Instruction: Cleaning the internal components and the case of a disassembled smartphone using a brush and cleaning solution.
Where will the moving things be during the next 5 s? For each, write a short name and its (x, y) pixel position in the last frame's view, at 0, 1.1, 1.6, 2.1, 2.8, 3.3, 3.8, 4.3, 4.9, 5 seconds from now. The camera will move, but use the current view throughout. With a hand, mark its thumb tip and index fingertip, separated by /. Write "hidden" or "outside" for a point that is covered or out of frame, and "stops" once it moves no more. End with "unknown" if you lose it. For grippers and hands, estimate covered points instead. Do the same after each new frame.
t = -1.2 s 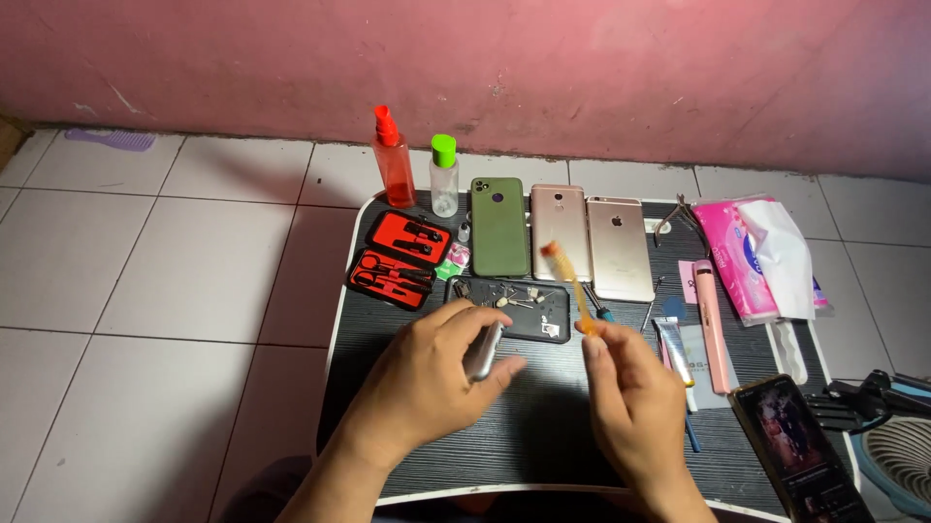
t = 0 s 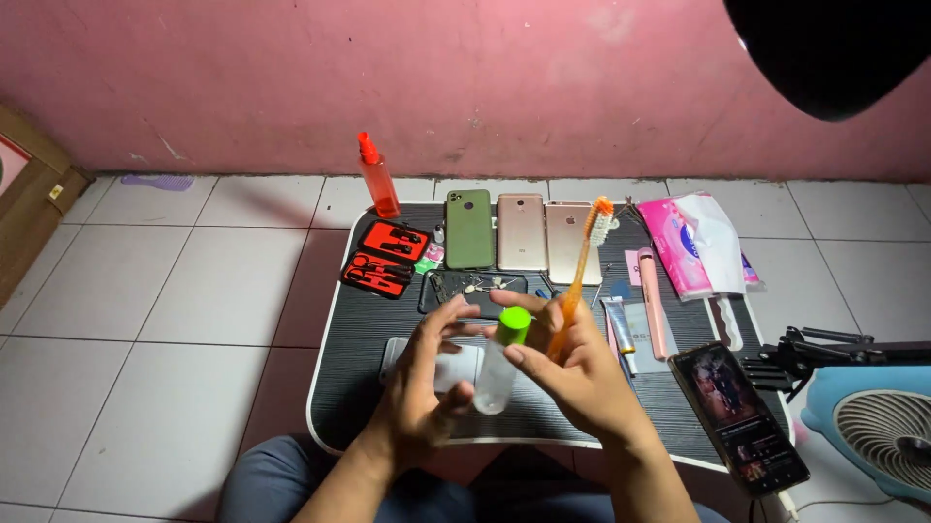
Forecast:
orange toothbrush: (577, 279) (478, 370) (474, 368) (502, 345) (570, 314) (569, 314) (569, 314) (561, 316) (538, 312) (518, 303)
clear bottle with green cap: (500, 362) (446, 347) (442, 353) (425, 332) (429, 171) (430, 182) stops
left hand: (467, 392)/(461, 300) (416, 371)/(452, 332) (431, 379)/(449, 336) (431, 346)/(448, 304) (445, 175)/(442, 139) (442, 187)/(430, 138) (433, 195)/(417, 149) (441, 387)/(461, 319) (433, 368)/(411, 314) (432, 360)/(402, 301)
right hand: (515, 351)/(551, 335) (493, 402)/(471, 363) (493, 402)/(471, 367) (520, 383)/(500, 346) (580, 352)/(570, 312) (578, 351)/(569, 312) (576, 351)/(568, 314) (577, 356)/(563, 315) (531, 349)/(545, 338) (514, 340)/(532, 329)

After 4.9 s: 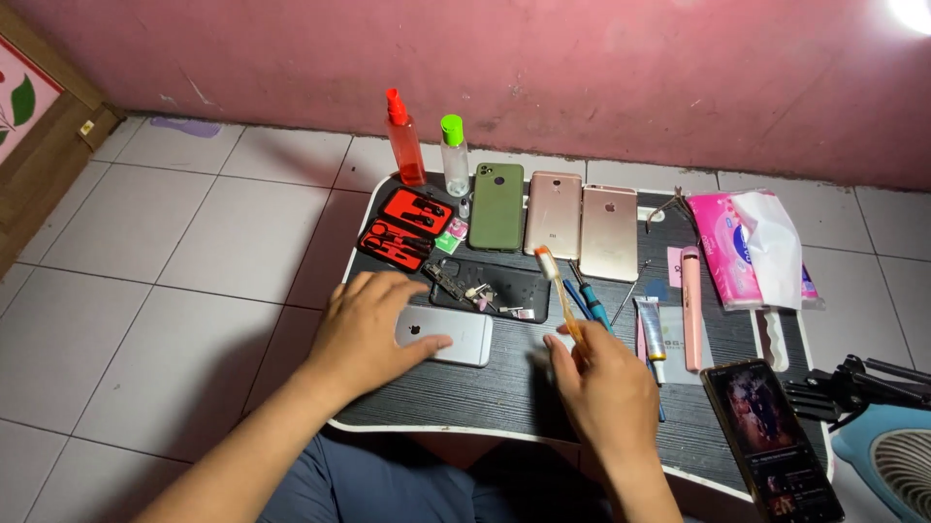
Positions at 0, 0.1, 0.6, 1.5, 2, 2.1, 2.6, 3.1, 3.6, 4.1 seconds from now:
orange toothbrush: (564, 302) (543, 289) (550, 286) (511, 343) (522, 335) (519, 337) (530, 326) (577, 327) (545, 347) (584, 360)
silver iPhone: (444, 336) (442, 332) (443, 332) (465, 327) (458, 313) (456, 314) (469, 302) (490, 303) (495, 328) (490, 316)
left hand: (445, 349)/(427, 289) (446, 340)/(420, 274) (454, 372)/(450, 302) (463, 339)/(483, 293) (464, 328)/(477, 289) (455, 323)/(477, 286) (478, 314)/(487, 278) (490, 319)/(501, 283) (500, 340)/(509, 298) (505, 337)/(512, 301)
right hand: (552, 340)/(568, 331) (535, 329)/(555, 319) (540, 317)/(566, 326) (524, 401)/(526, 357) (536, 400)/(537, 358) (535, 394)/(534, 357) (542, 388)/(545, 344) (584, 384)/(596, 343) (563, 406)/(563, 362) (585, 421)/(603, 379)

